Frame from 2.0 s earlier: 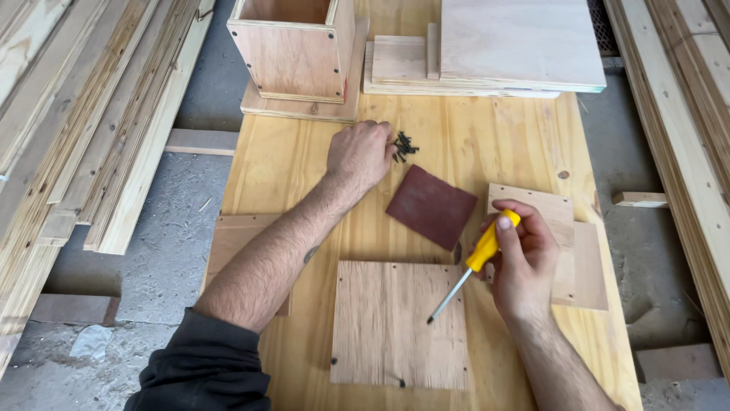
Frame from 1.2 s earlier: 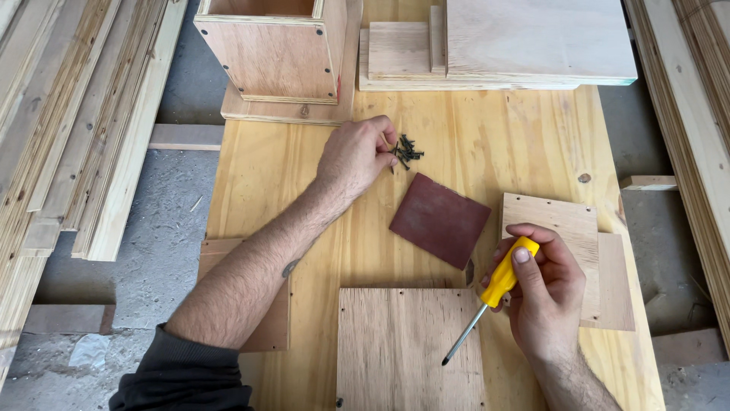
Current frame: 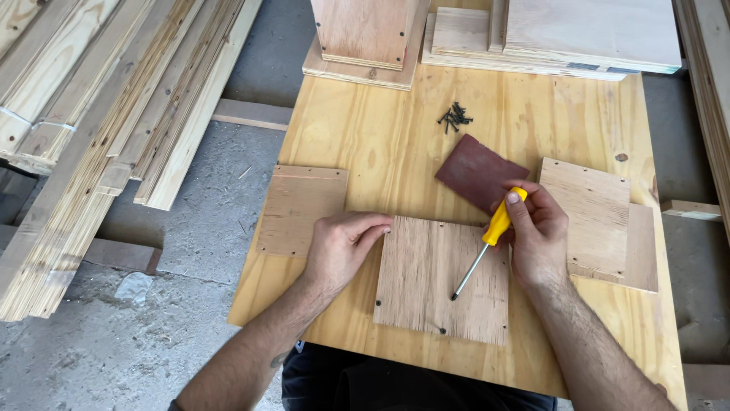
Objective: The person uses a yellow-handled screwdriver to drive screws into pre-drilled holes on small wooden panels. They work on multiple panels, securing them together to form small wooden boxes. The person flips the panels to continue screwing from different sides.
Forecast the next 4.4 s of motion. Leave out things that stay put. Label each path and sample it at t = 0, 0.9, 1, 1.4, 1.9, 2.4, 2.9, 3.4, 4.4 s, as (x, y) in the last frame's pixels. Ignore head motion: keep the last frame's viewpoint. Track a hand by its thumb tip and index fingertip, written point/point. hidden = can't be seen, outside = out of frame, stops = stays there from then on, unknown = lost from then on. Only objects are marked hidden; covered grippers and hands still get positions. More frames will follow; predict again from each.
yellow-handled screwdriver: (493, 234) (465, 198) (444, 192) (394, 197) (401, 192) (382, 209) (382, 211) (374, 220) (383, 214)
small black screw: (390, 228) (391, 227) (390, 226) (387, 228) (388, 227) (386, 226) (361, 240) (363, 241) (368, 240)
left hand: (387, 226)/(394, 223) (392, 233)/(392, 200) (391, 233)/(389, 207) (388, 234)/(380, 218) (389, 232)/(379, 223) (386, 233)/(378, 225) (398, 266)/(397, 211) stops
right hand: (512, 193)/(505, 185) (504, 171)/(502, 141) (472, 174)/(475, 128) (401, 183)/(403, 147) (413, 171)/(415, 134) (397, 200)/(372, 180) (395, 200)/(369, 170) (378, 212)/(350, 193) (393, 203)/(351, 170)

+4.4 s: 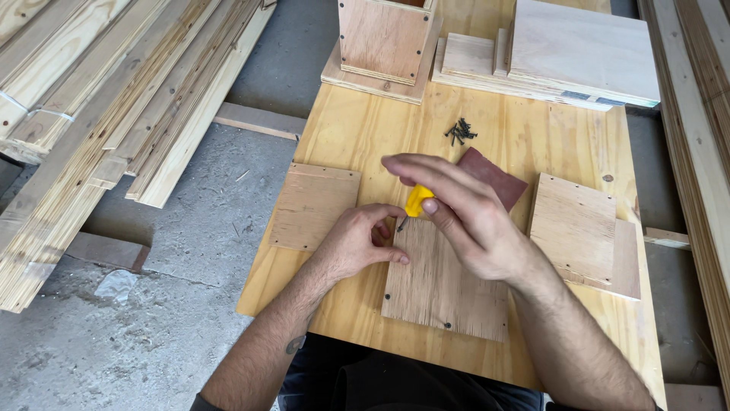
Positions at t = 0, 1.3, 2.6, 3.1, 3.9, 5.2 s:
right hand: (424, 196)/(390, 164) (409, 209)/(407, 187) (408, 203)/(414, 177) (411, 209)/(397, 180) (409, 207)/(408, 172) (407, 202)/(408, 172)

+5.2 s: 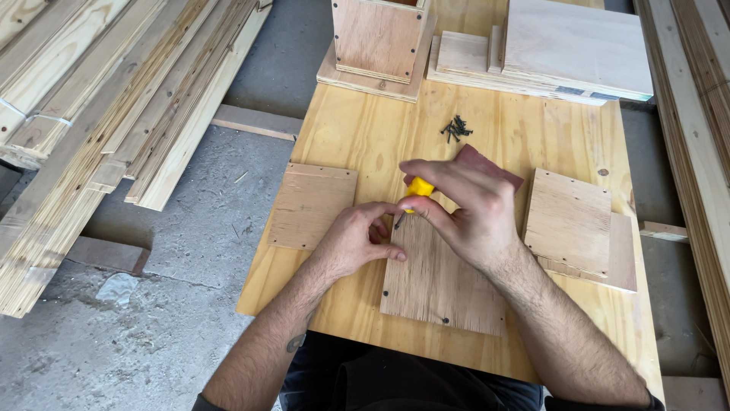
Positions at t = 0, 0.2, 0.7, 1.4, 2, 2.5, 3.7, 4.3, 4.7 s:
yellow-handled screwdriver: (415, 194) (406, 199) (405, 204) (410, 207) (408, 208) (402, 201) (408, 201) (547, 161) (535, 238)
left hand: (409, 262)/(403, 213) (409, 262)/(401, 214) (408, 262)/(401, 218) (408, 261)/(402, 215) (408, 262)/(403, 218) (408, 261)/(399, 216) (408, 262)/(401, 216) (408, 265)/(405, 218) (439, 150)/(447, 144)
right hand: (402, 199)/(401, 169) (405, 195)/(392, 161) (410, 199)/(384, 176) (410, 203)/(385, 180) (413, 206)/(389, 183) (401, 196)/(388, 164) (405, 207)/(403, 177) (594, 158)/(609, 140) (583, 215)/(569, 218)

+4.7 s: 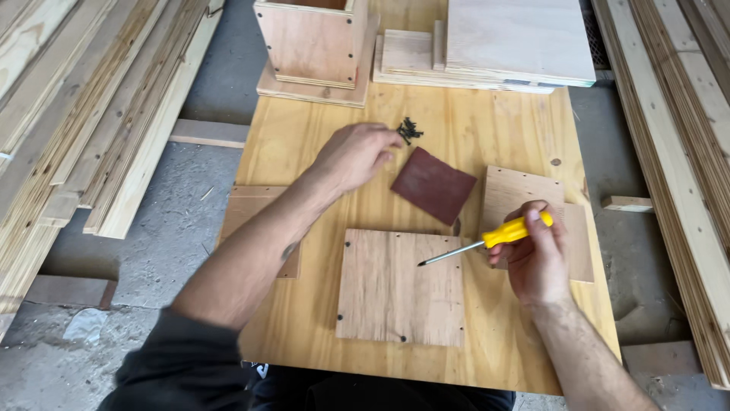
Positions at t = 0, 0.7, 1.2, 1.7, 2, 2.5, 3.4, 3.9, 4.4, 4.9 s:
yellow-handled screwdriver: (490, 239) (488, 249) (489, 248) (485, 250) (485, 251) (484, 251) (504, 169) (419, 205) (417, 199) (411, 208)
small black screw: hidden hidden (401, 192) (402, 236) (401, 235) (403, 234) stops
left hand: (391, 155)/(398, 149) (398, 135)/(398, 133) (395, 197)/(395, 192) (400, 239)/(400, 233) (401, 235)/(402, 231) (401, 236)/(400, 231) (403, 244)/(405, 232) (402, 235)/(401, 227) stops
right hand: (534, 213)/(523, 216) (521, 223)/(517, 223) (522, 220)/(517, 222) (516, 222)/(514, 223) (515, 223)/(513, 225) (514, 223)/(511, 225) (550, 144)/(547, 121) (421, 199)/(419, 178) (402, 192)/(402, 169) (428, 191)/(396, 164)

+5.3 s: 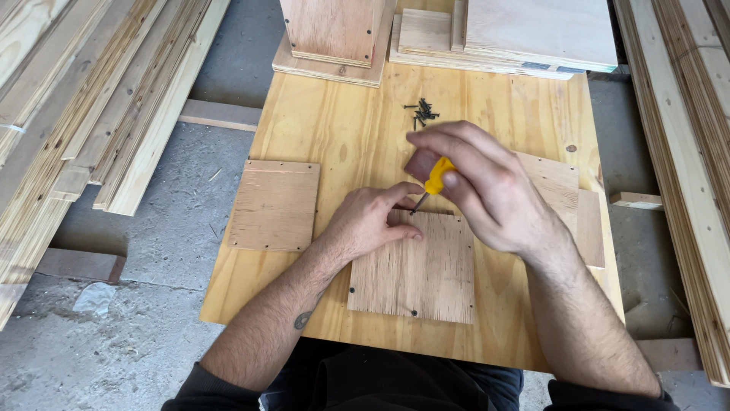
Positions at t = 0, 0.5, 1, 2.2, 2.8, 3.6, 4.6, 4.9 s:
left hand: (421, 239)/(422, 192) (421, 237)/(416, 196) (381, 270)/(392, 208) stops
right hand: (446, 166)/(416, 138) (433, 171)/(402, 145) (442, 179)/(420, 132) (423, 194)/(428, 164) (416, 187)/(414, 153) (431, 204)/(424, 174) (443, 180)/(415, 160) (433, 168)/(433, 156)

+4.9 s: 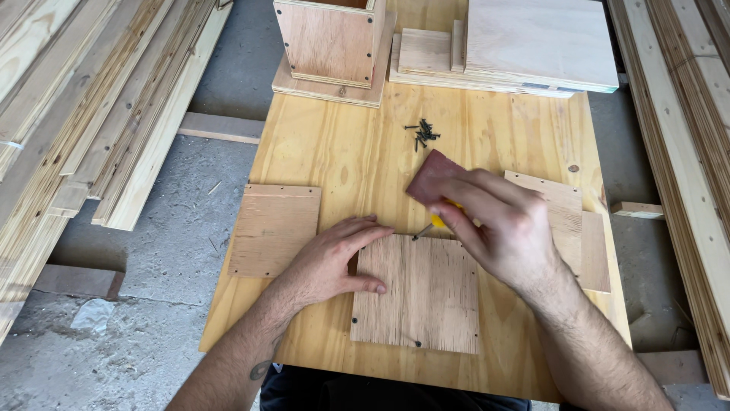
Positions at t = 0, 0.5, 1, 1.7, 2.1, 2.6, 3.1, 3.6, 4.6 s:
yellow-handled screwdriver: (438, 220) (444, 207) (441, 208) (445, 207) (440, 209) (487, 200) (489, 237) (483, 239) (551, 206)
left hand: (385, 293)/(391, 232) (385, 294)/(391, 233) (385, 294)/(391, 232) (384, 294)/(391, 231) (385, 294)/(391, 231) (384, 294)/(392, 231) (390, 289)/(390, 231) (393, 291)/(393, 234) (398, 147)/(404, 145)
right hand: (434, 202)/(434, 190) (431, 211)/(451, 180) (441, 221)/(446, 185) (428, 215)/(462, 180) (451, 206)/(430, 160) (492, 177)/(491, 130) (424, 238)/(426, 237) (418, 243)/(423, 236) (537, 186)/(530, 161)

